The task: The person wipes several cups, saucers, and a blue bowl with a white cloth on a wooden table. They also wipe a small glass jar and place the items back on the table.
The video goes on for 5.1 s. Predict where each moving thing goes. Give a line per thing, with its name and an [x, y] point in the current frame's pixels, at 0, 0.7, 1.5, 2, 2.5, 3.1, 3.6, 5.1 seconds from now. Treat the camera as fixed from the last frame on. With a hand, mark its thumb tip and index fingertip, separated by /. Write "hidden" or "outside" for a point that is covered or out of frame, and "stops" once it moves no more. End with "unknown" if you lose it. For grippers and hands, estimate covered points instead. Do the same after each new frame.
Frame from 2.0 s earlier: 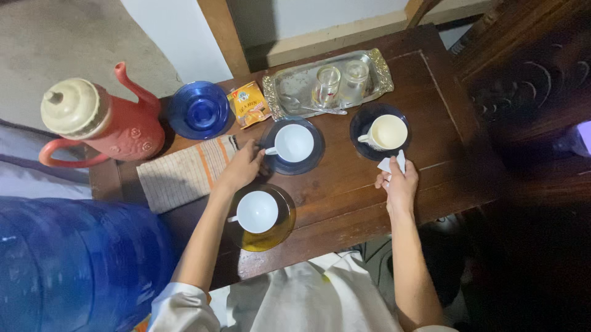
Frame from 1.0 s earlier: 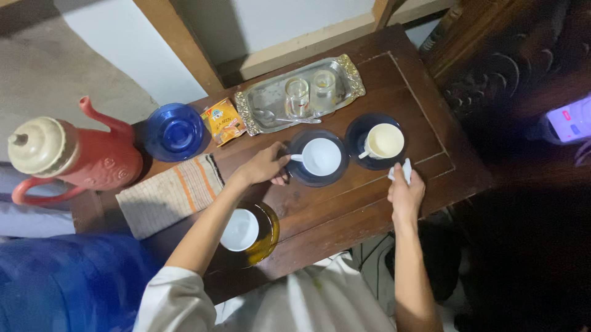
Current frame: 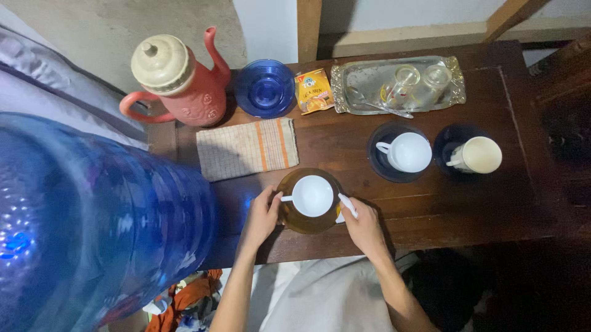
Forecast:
white teacup: [312, 196] [336, 168] [332, 163] stops
amber glass saucer: [309, 201] [331, 175] [328, 171] [331, 174] stops
dark blue glass saucer: [399, 153] [398, 152] [392, 147] [395, 142] [393, 150] stops
small white cloth: [345, 207] [404, 195] [410, 182] [383, 178] [370, 185] [371, 193] [375, 191] [233, 50]
left hand: [280, 195]/[280, 193] [304, 165]/[302, 158] [298, 168]/[301, 166] [241, 165]/[254, 153] [301, 174]/[288, 152] [310, 173]/[299, 151] [307, 170]/[300, 151] [184, 106]/[150, 92]
right hand: [344, 205]/[346, 210] [402, 187]/[395, 193] [409, 177]/[403, 179] [368, 170]/[370, 179] [360, 177]/[357, 183] [363, 187]/[358, 190] [366, 184]/[362, 194] [224, 49]/[224, 43]

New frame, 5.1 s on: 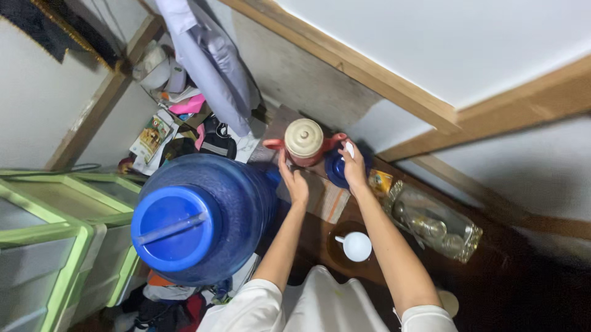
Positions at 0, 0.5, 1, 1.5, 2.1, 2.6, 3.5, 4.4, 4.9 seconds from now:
small white cloth: [349, 148] [334, 154] [391, 205] [420, 304] [396, 305] [377, 275] [369, 266] stops
red teapot with cream lid: [306, 145] [302, 147] [348, 177] [372, 301] [336, 310] [335, 280] [345, 265] [339, 263] [339, 260]
left hand: [297, 172]/[283, 151] [290, 162]/[281, 143] [315, 212]/[305, 200] [345, 304]/[345, 309] [328, 312]/[321, 314] [340, 279]/[321, 284] [365, 273]/[347, 265] [355, 273]/[339, 269] [353, 274]/[336, 272]
right hand: [344, 147]/[346, 137] [330, 150]/[329, 143] [389, 200]/[390, 189] [417, 300]/[408, 288] [396, 300]/[389, 286] [376, 275]/[379, 263] [369, 271]/[366, 257] stops

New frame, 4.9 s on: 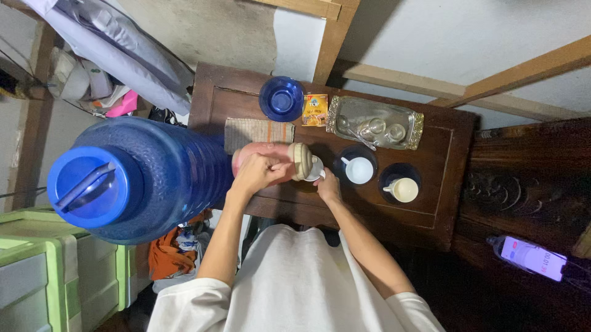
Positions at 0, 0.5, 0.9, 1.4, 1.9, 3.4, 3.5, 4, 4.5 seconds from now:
red teapot with cream lid: [273, 164] [273, 167] [270, 168] [272, 170] [273, 176] [269, 175] [269, 176] [266, 175] [269, 164]
left hand: [286, 169]/[272, 175] [288, 173]/[272, 178] [283, 175]/[270, 181] [284, 177]/[270, 183] [286, 178]/[274, 184] [282, 179]/[270, 186] [283, 180]/[271, 186] [277, 180]/[269, 183] [279, 176]/[265, 177]

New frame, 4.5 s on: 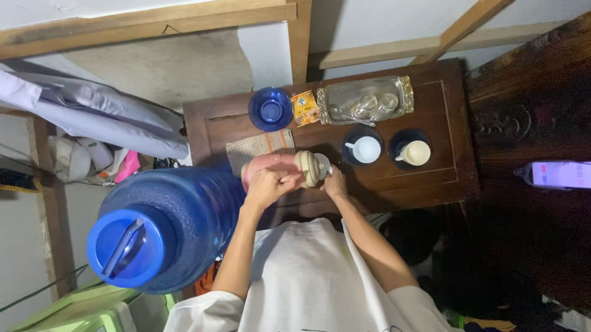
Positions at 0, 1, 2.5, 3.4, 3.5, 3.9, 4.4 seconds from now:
left hand: [294, 180]/[282, 186] [283, 181]/[273, 189] [279, 180]/[271, 186] [287, 178]/[275, 185] stops

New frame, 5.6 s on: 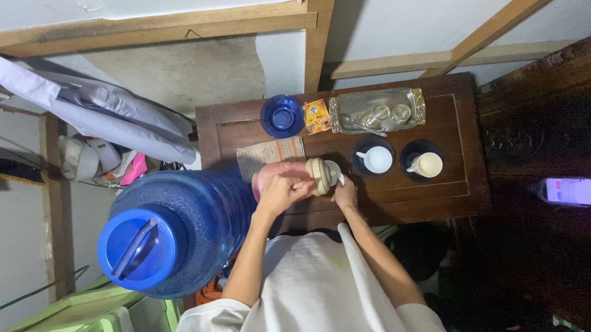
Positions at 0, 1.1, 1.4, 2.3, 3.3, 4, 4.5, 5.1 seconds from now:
small white cloth: [341, 179] [330, 122] [291, 94] [249, 78] [323, 127] [331, 126] [325, 127] [320, 132]
red teapot with cream lid: [292, 181] [296, 147] [263, 121] [226, 108] stops
left hand: [308, 186]/[297, 192] [267, 164]/[278, 161] [233, 137]/[241, 148] [200, 131]/[201, 137] [307, 164]/[302, 158] [330, 139]/[322, 135] [323, 142]/[319, 139] [302, 167]/[302, 159]
right hand: [340, 181]/[336, 177] [329, 122]/[329, 112] [289, 94]/[290, 86] [242, 80]/[245, 77] [371, 131]/[375, 126] [372, 129]/[374, 131] [360, 129]/[360, 131] [356, 127]/[355, 130]

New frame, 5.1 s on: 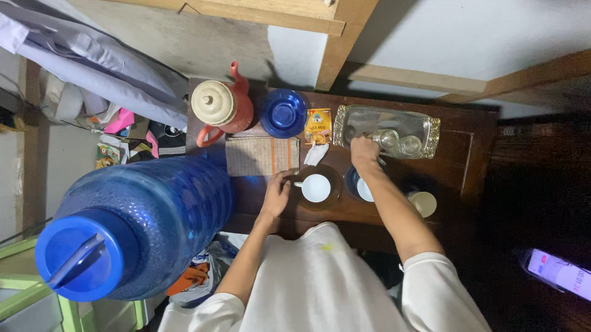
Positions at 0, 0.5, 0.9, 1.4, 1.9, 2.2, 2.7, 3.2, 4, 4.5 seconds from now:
white teacup: [316, 187] [316, 189] [317, 186] [315, 180] [334, 203] [355, 212] [377, 236] stops
metal spoon: [368, 148] [361, 140] [346, 200] [354, 213] [360, 231] [387, 251] [421, 283] [414, 277] [417, 278] [412, 276]
left hand: [289, 182]/[292, 172] [295, 192]/[299, 185] [298, 195]/[299, 191] [299, 192]/[297, 195] [317, 214]/[315, 222] [343, 226]/[342, 234] [374, 249]/[367, 251] [370, 246]/[364, 250] [371, 241]/[360, 248] [375, 247]/[357, 253]
right hand: [361, 146]/[360, 147] [354, 141]/[359, 135] [356, 193]/[354, 191] [354, 228]/[356, 221] [370, 249]/[369, 241] [390, 261]/[396, 257] [426, 294]/[428, 288] [419, 287]/[421, 282] [423, 288]/[427, 282] [425, 288]/[421, 282]

